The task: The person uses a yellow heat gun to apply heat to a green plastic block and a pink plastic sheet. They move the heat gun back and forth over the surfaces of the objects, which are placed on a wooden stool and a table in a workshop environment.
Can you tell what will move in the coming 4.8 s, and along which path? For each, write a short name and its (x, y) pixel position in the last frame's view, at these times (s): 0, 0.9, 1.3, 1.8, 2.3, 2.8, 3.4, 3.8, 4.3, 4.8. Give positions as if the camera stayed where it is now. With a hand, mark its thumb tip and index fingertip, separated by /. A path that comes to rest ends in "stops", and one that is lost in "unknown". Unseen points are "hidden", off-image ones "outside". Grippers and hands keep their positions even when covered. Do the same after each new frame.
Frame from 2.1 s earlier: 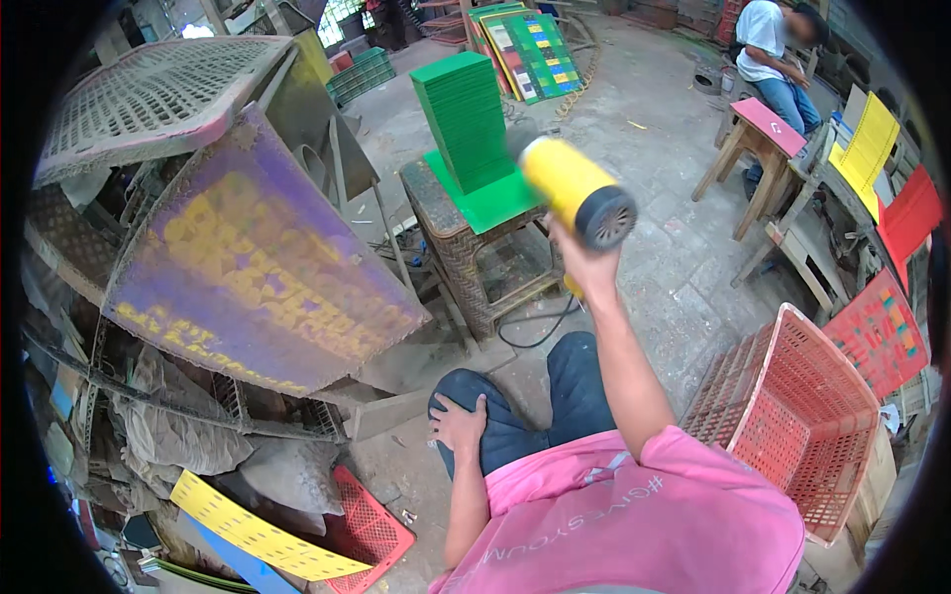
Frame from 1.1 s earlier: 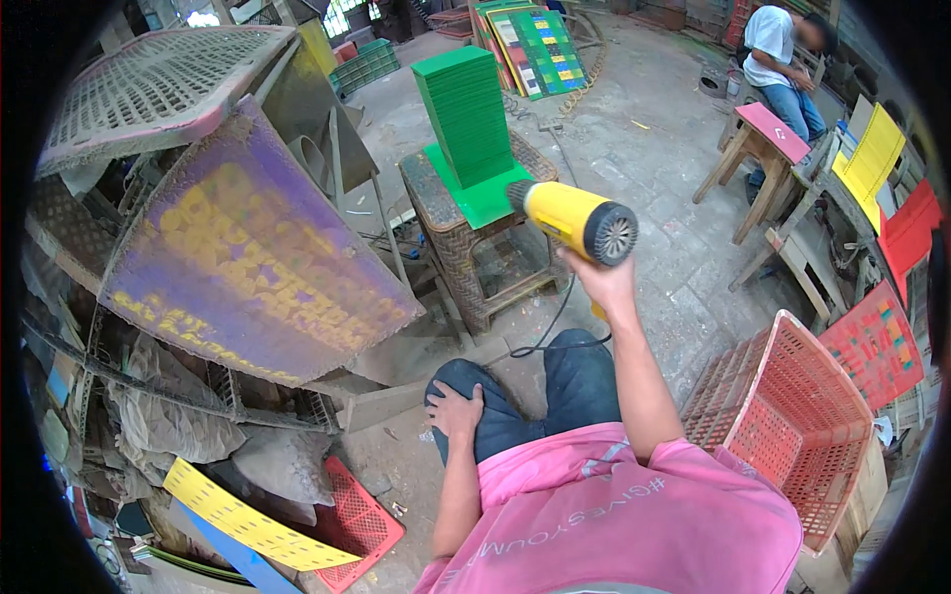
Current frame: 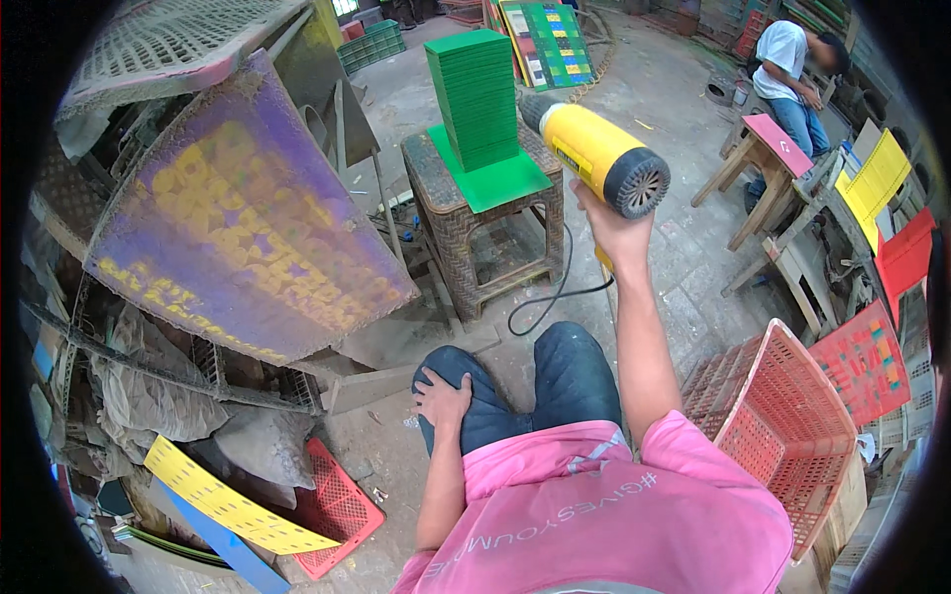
yellow heat gun: (594, 151) (572, 164) (567, 153) (549, 218) (590, 220) (548, 234) (576, 159) (605, 79) (681, 125) (710, 143)
right hand: (575, 188)/(596, 166) (544, 209)/(570, 185) (533, 198)/(552, 171) (535, 258)/(559, 232) (571, 254)/(587, 243) (538, 269)/(562, 247) (565, 201)/(583, 179) (583, 123)/(593, 114) (649, 143)/(667, 146) (693, 145)/(703, 161)

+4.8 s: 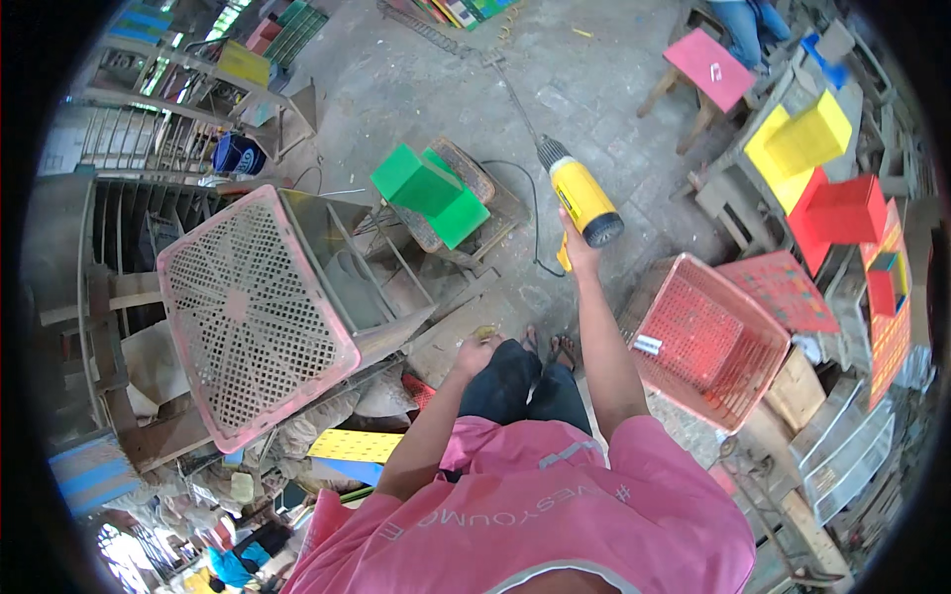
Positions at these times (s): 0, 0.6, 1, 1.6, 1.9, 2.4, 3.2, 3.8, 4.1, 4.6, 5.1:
yellow heat gun: (580, 192) (520, 57) (461, 14) (369, 49) (353, 81) (387, 109) (396, 129) (397, 122) (359, 156) (383, 130) (395, 142)
left hand: (500, 335)/(494, 332) (435, 232)/(457, 235) (413, 241)/(426, 229) (421, 233)/(440, 241) (469, 222)/(491, 230) (531, 3)/(537, 4) outside outside/(496, 4) (489, 11)/(497, 17) outside/(490, 5) outside
right hand: (559, 211)/(577, 201) (518, 81)/(527, 68) (469, 27)/(469, 25) (387, 48)/(382, 51) (368, 71)/(364, 77) (388, 93)/(383, 107) (395, 117)/(390, 130) (395, 106)/(391, 121) (372, 136)/(365, 147) (384, 113)/(376, 130) (391, 128)/(385, 147)

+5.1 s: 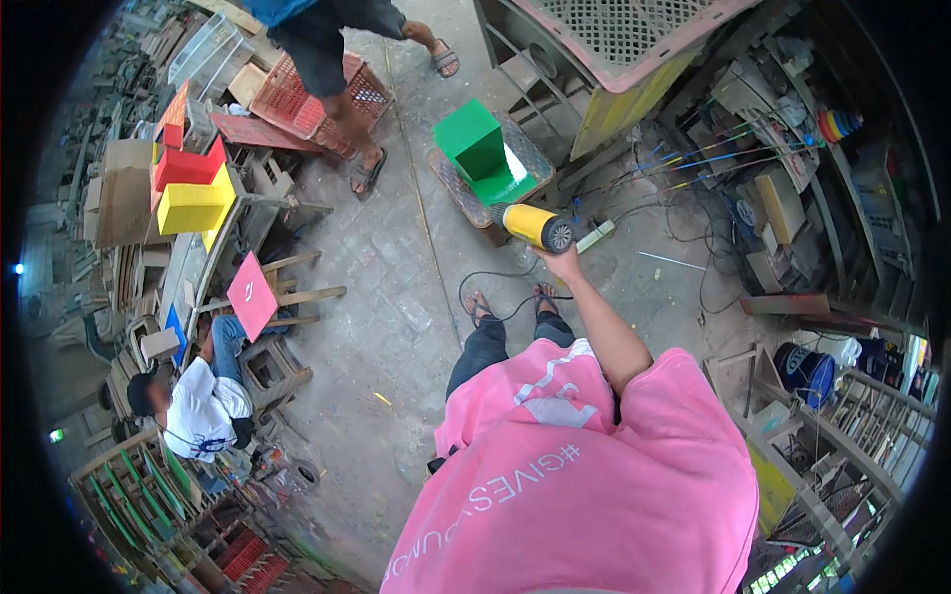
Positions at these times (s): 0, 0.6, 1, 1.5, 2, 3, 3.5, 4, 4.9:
yellow heat gun: (532, 226) (523, 222) (542, 201) (564, 183) (580, 209) (547, 228) (548, 216) (550, 210) (553, 227)
left hand: (437, 432)/(445, 433) (459, 438)/(465, 437) (467, 438)/(473, 435) (472, 439)/(477, 435) (468, 379)/(464, 384) (471, 270)/(439, 273) (473, 267)/(443, 268) (481, 261)/(452, 259) (481, 262)/(454, 259)
right hand: (534, 244)/(550, 228) (526, 242)/(538, 220) (539, 226)/(554, 209) (553, 212)/(569, 198) (563, 241)/(574, 227) (541, 244)/(549, 232) (535, 233)/(542, 225) (535, 228)/(541, 222) (545, 250)/(554, 238)

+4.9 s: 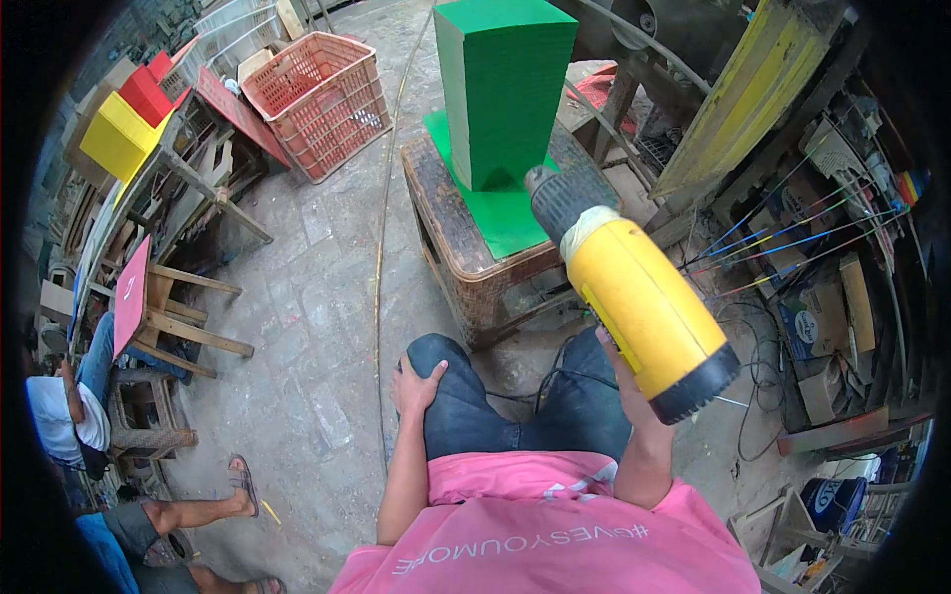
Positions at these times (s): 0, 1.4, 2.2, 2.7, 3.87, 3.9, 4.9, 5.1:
yellow heat gun: (632, 294) (694, 267) (619, 304) (712, 256) (620, 302) (629, 298) (630, 295) (691, 281)
left hand: (446, 366)/(403, 352) (439, 361)/(401, 351) (436, 359)/(404, 349) (434, 360)/(404, 349) stops
right hand: (607, 347)/(629, 321) (662, 308)/(675, 281) (586, 352)/(611, 321) (654, 302)/(683, 266) (584, 349)/(603, 327) (593, 343)/(611, 323) (603, 340)/(623, 319) (658, 315)/(674, 306)

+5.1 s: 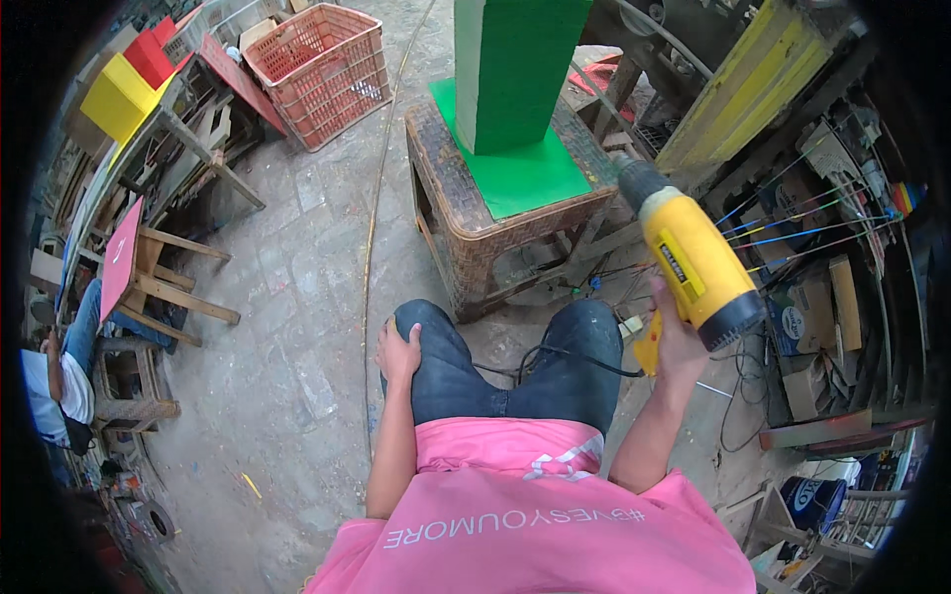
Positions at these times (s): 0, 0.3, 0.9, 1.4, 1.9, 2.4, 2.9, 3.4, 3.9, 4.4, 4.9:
yellow heat gun: (687, 252) (654, 256) (742, 227) (787, 193) (782, 160) (817, 181) (752, 212) (655, 265) (602, 304) (768, 241) (811, 167)
small yellow piece of sandpaper: hidden hidden hidden hidden hidden hidden hidden hidden hidden (324, 157) (393, 70)
left hand: (417, 328)/(391, 317) (422, 326)/(395, 315) (427, 328)/(400, 316) (418, 329)/(393, 316) (417, 329)/(392, 318) (419, 329)/(395, 317) (418, 330)/(394, 318) (421, 330)/(396, 317) (427, 329)/(394, 312) (349, 148)/(334, 133) (398, 79)/(407, 31)
right hand: (654, 282)/(669, 276) (631, 303)/(657, 272) (728, 276)/(735, 257) (767, 262)/(780, 225) (761, 234)/(769, 191) (774, 223)/(790, 207) (721, 261)/(735, 242) (649, 316)/(659, 286) (604, 349)/(615, 313) (742, 285)/(754, 258) (782, 211)/(795, 190)

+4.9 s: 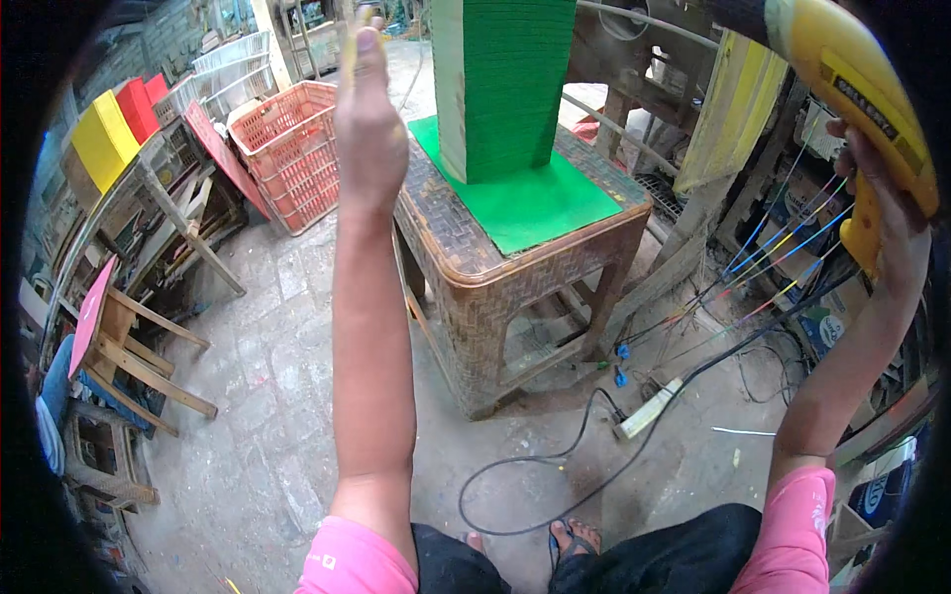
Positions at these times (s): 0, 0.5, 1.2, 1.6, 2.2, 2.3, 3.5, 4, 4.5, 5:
yellow heat gun: (854, 82) (820, 257) (814, 265) (803, 226) (755, 196) (744, 193) (747, 189) (731, 211) (716, 216) (817, 136)
small yellow piece of sandpaper: (354, 45) (357, 83) (389, 100) (390, 104) (398, 109) (396, 107) (402, 106) (395, 104) (393, 107) (410, 99)
left hand: (355, 37)/(373, 10) (334, 84)/(369, 66) (366, 94)/(383, 86) (368, 94)/(387, 91) (375, 97)/(396, 95) (374, 98)/(396, 94) (378, 97)/(400, 95) (372, 97)/(397, 91) (369, 97)/(398, 94) (382, 97)/(407, 92)
right hand: (851, 146)/(849, 122) (826, 339)/(837, 300) (814, 340)/(824, 304) (795, 291)/(806, 266) (743, 261)/(752, 239) (731, 260)/(740, 238) (735, 263)/(741, 242) (725, 290)/(730, 261) (712, 297)/(717, 269) (784, 199)/(777, 165)

